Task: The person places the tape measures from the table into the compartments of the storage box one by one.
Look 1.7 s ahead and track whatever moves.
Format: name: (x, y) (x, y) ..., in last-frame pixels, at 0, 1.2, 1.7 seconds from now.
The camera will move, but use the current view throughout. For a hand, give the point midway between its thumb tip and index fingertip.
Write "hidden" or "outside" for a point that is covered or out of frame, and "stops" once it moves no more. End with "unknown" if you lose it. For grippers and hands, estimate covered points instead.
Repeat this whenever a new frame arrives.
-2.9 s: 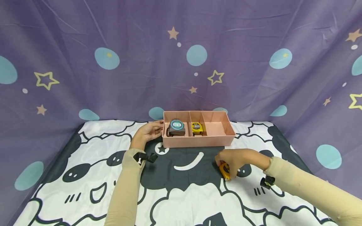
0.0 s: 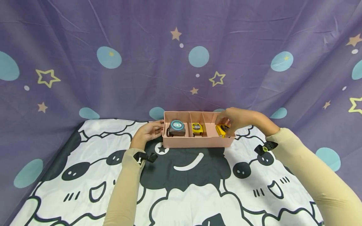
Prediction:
orange-yellow tape measure: (222, 130) (220, 119) hidden
right hand: (217, 132) (215, 120) unknown

